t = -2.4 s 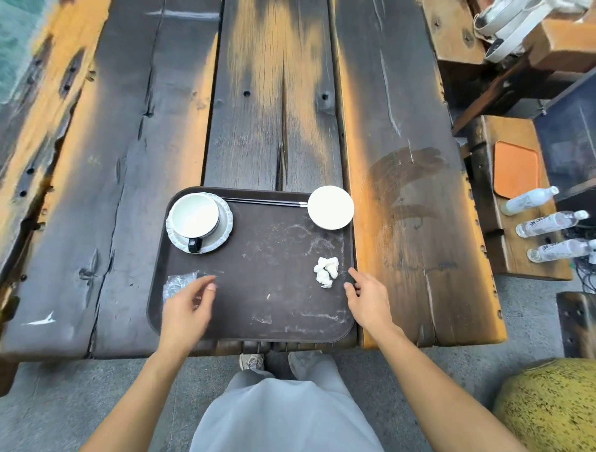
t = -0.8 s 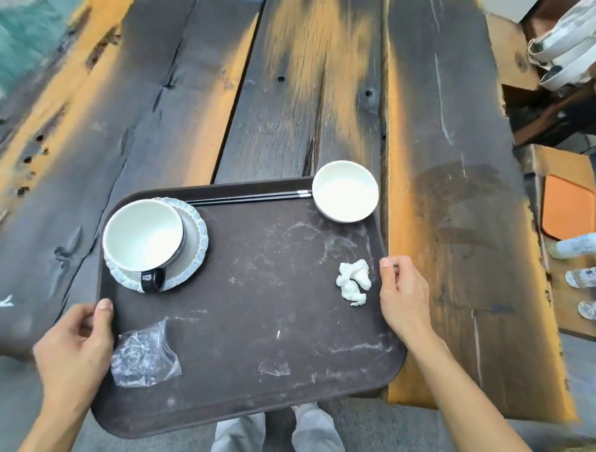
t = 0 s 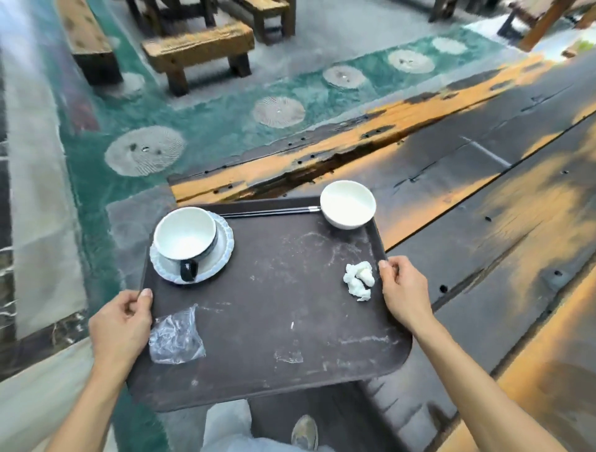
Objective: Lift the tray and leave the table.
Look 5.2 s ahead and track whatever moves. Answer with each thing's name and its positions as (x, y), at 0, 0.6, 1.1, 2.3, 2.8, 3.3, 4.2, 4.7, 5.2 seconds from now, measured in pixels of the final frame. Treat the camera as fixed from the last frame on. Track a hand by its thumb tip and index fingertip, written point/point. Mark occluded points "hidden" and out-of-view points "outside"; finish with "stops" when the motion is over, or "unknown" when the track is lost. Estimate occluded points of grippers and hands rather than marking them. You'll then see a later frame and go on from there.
dark brown serving tray: (268, 296) (88, 263) (36, 235) (36, 98) (10, 59) (32, 30) outside outside outside
left hand: (146, 290)/(149, 306) outside outside outside outside outside outside outside outside
right hand: (383, 262)/(383, 270) (209, 206)/(216, 211) (149, 177)/(159, 180) (117, 73)/(123, 80) (85, 42)/(93, 49) (94, 17)/(100, 22) outside outside outside

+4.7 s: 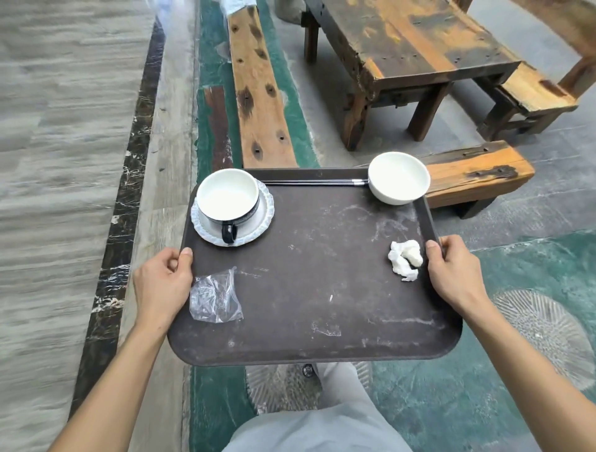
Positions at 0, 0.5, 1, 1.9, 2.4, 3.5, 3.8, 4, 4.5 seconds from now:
dark brown serving tray: (314, 262) (331, 164) (323, 98) (347, 37) (359, 15) outside outside (389, 1) (392, 26)
left hand: (185, 249)/(182, 271) (232, 157)/(231, 176) (246, 83)/(244, 96) (288, 22)/(286, 33) (304, 0)/(302, 9) outside outside outside (376, 9)/(370, 10)
right hand: (432, 241)/(434, 251) (424, 145)/(427, 154) (401, 93)/(403, 102) (410, 37)/(411, 42) (418, 13)/(419, 18) outside/(406, 6) (416, 10)/(413, 15) (418, 19)/(415, 23) (414, 45)/(411, 48)

